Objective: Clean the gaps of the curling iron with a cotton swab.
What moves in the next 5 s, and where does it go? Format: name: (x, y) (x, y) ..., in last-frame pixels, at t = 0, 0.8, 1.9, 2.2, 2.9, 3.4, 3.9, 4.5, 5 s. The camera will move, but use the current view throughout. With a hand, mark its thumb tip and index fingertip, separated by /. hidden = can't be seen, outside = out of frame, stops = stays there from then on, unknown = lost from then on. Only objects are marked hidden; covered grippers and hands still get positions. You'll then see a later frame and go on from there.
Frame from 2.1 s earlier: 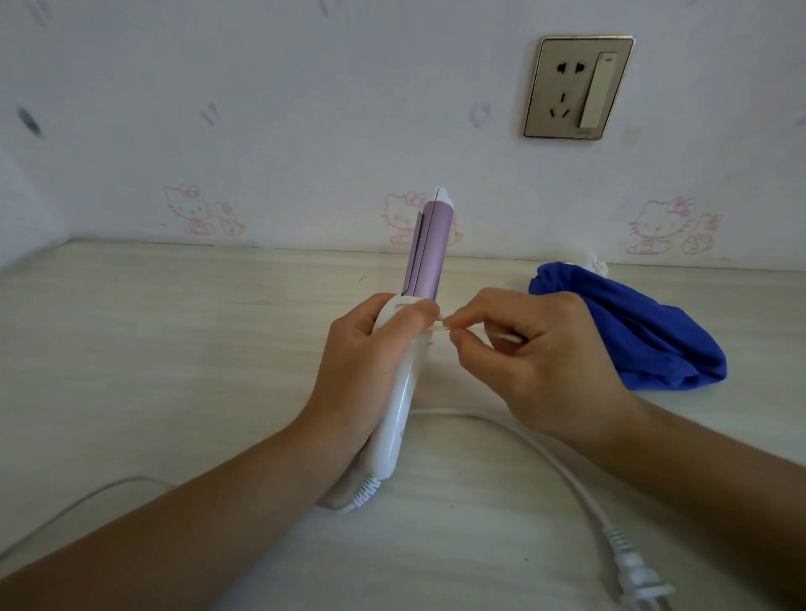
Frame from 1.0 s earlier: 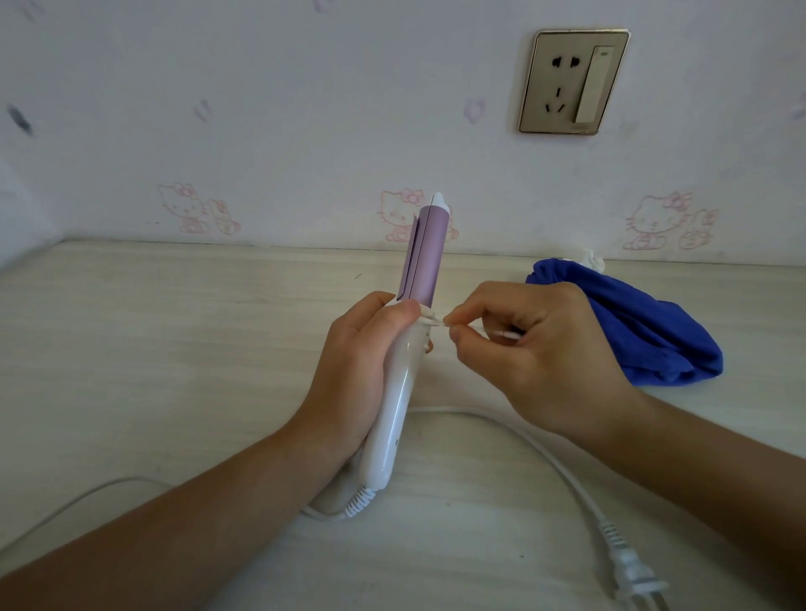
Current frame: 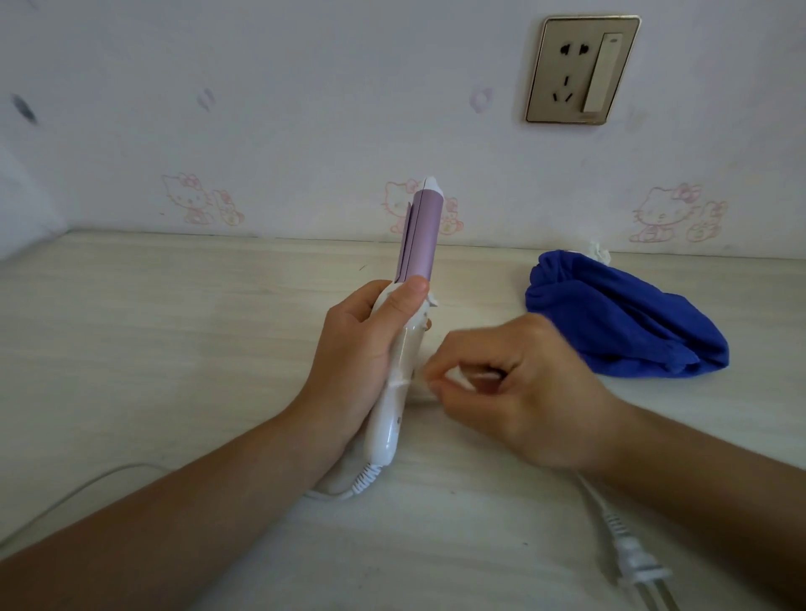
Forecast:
white and purple curling iron: (407, 328) (407, 300) (428, 312) (412, 303) (416, 302) (414, 303) (413, 301) (399, 290) (388, 277)
white cotton swab: (443, 379) (468, 315) (477, 304) (486, 295) (487, 294) (481, 310) (472, 315) (433, 405) (442, 375)
left hand: (425, 279)/(434, 308) (398, 244)/(438, 276) (432, 257)/(453, 280) (419, 253)/(438, 271) (423, 251)/(441, 273) (420, 245)/(450, 271) (419, 244)/(449, 267) (402, 234)/(434, 262) (383, 217)/(427, 240)
right hand: (435, 376)/(428, 388) (460, 309)/(452, 320) (466, 293)/(455, 304) (476, 287)/(470, 295) (478, 288)/(476, 303) (467, 304)/(462, 317) (455, 313)/(450, 330) (424, 398)/(414, 409) (430, 371)/(423, 382)

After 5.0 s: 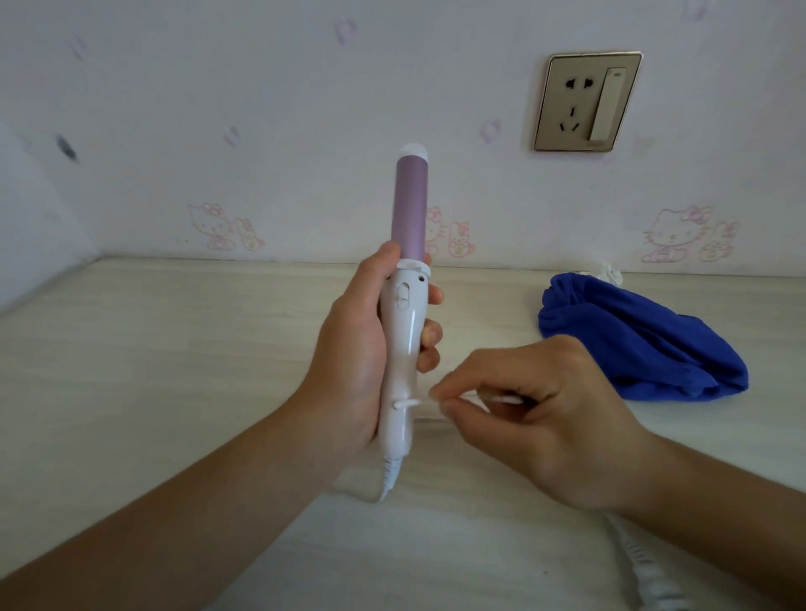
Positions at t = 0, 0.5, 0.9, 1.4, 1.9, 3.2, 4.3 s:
white and purple curling iron: (404, 304) (433, 321) (438, 331) (441, 333) (432, 329) (410, 308) (437, 318)
white cotton swab: (458, 401) (481, 350) (488, 334) (492, 337) (476, 365) (458, 403) (508, 308)
left hand: (400, 247)/(441, 268) (425, 259)/(461, 301) (431, 266)/(477, 323) (453, 283)/(461, 316) (438, 279)/(457, 305) (403, 263)/(445, 297) (425, 265)/(465, 297)
right hand: (447, 396)/(440, 407) (467, 347)/(453, 357) (481, 325)/(471, 335) (482, 327)/(473, 338) (466, 354)/(456, 369) (447, 410)/(440, 423) (495, 306)/(488, 321)

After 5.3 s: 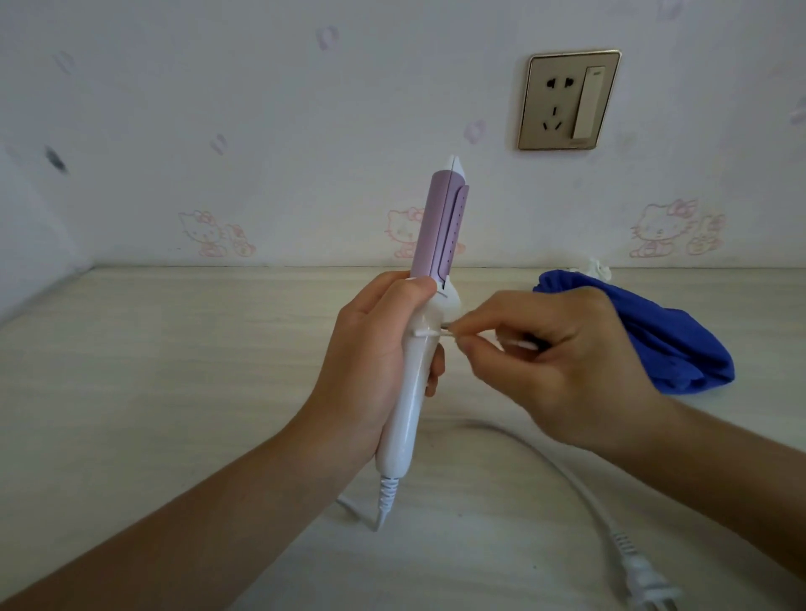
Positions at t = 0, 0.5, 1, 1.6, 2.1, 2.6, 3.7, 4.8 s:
white and purple curling iron: (424, 320) (413, 312) (403, 312) (417, 313) (424, 317) (417, 310) stops
white cotton swab: (475, 338) (457, 383) (453, 400) (491, 313) (494, 304) (479, 338) (475, 337) (466, 359)
left hand: (433, 287)/(452, 305) (416, 278)/(436, 300) (397, 274)/(425, 294) (422, 269)/(444, 284) (428, 277)/(445, 289) (403, 274)/(442, 287) (395, 271)/(444, 291) (432, 273)/(440, 291)
right hand: (462, 342)/(452, 354) (441, 386)/(430, 394) (441, 396)/(429, 406) (481, 311)/(476, 329) (481, 302)/(477, 323) (467, 326)/(462, 345) (458, 335)/(449, 353) (451, 351)/(443, 366)

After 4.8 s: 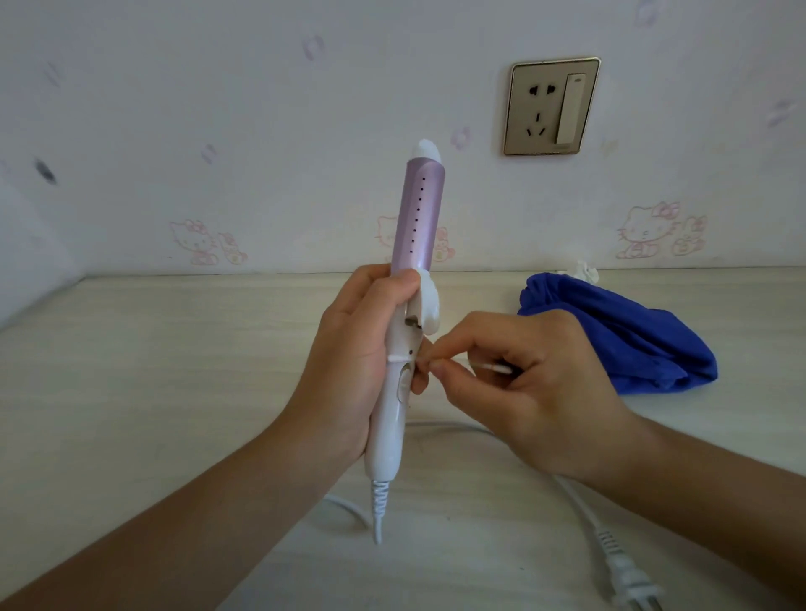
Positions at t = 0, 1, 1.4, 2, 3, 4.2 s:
white and purple curling iron: (404, 317) (410, 319) (433, 339) (422, 373) (432, 388) (429, 385)
white cotton swab: (451, 363) (510, 281) (488, 301) (499, 319) (520, 305) (526, 290)
left hand: (416, 279)/(425, 297) (453, 320)/(439, 319) (467, 335)/(471, 316) (447, 356)/(451, 357) (449, 380)/(462, 375) (433, 372)/(464, 365)
right hand: (436, 356)/(428, 371) (498, 278)/(493, 289) (480, 294)/(473, 304) (491, 321)/(487, 330) (510, 307)/(504, 313) (521, 288)/(511, 293)

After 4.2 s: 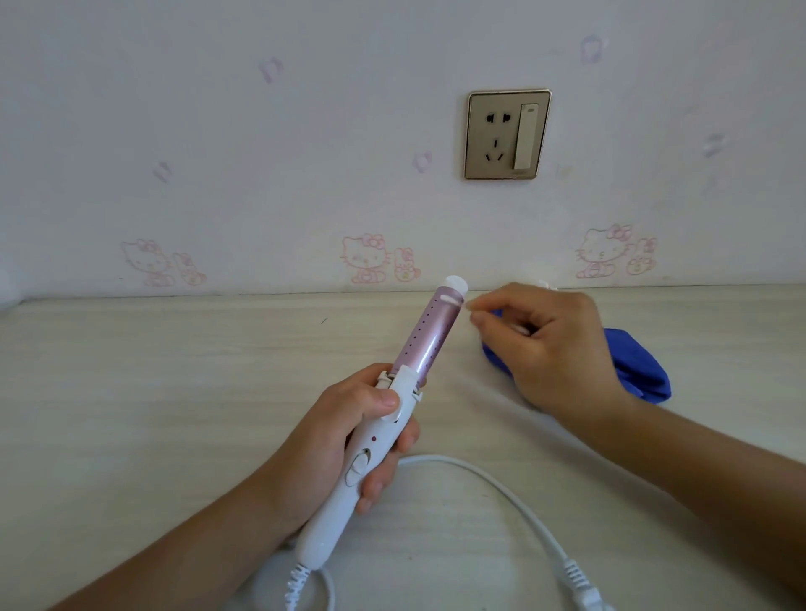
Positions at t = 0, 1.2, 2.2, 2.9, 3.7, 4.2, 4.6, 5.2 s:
white cotton swab: (486, 314) (449, 364) (448, 354) (458, 344) (486, 307) (455, 350) (453, 353) (482, 315)
left hand: (392, 402)/(426, 391) (389, 398)/(425, 388) (396, 386)/(422, 379) (406, 407)/(424, 378) (423, 427)/(430, 378) (389, 380)/(424, 366) (406, 393)/(426, 366) (410, 390)/(420, 360)
right hand: (482, 312)/(472, 317) (443, 363)/(427, 365) (444, 356)/(429, 357) (457, 341)/(444, 345) (478, 306)/(467, 313) (448, 347)/(443, 356) (448, 350)/(444, 363) (474, 309)/(465, 318)

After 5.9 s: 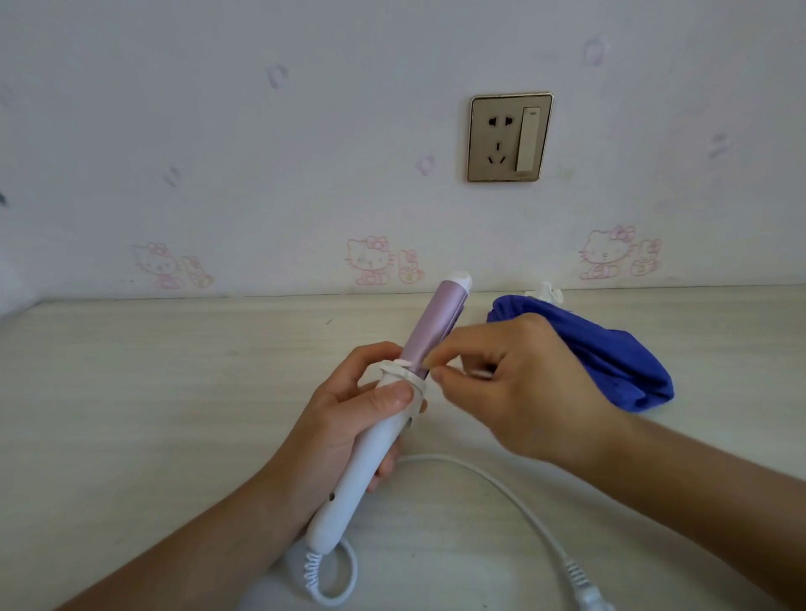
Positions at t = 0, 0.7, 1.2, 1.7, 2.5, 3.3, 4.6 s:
white cotton swab: (445, 370) (482, 312) (456, 344) (442, 370) (441, 375) (444, 362) (462, 336)
left hand: (411, 394)/(416, 354) (398, 372)/(427, 368) (417, 381)/(429, 373) (410, 384)/(426, 399) (414, 385)/(425, 375) (401, 380)/(430, 370) (414, 405)/(427, 355)
right hand: (439, 362)/(429, 378) (476, 309)/(466, 317) (450, 340)/(440, 349) (437, 367)/(422, 379) (433, 372)/(418, 386) (437, 360)/(423, 371) (453, 332)/(447, 340)

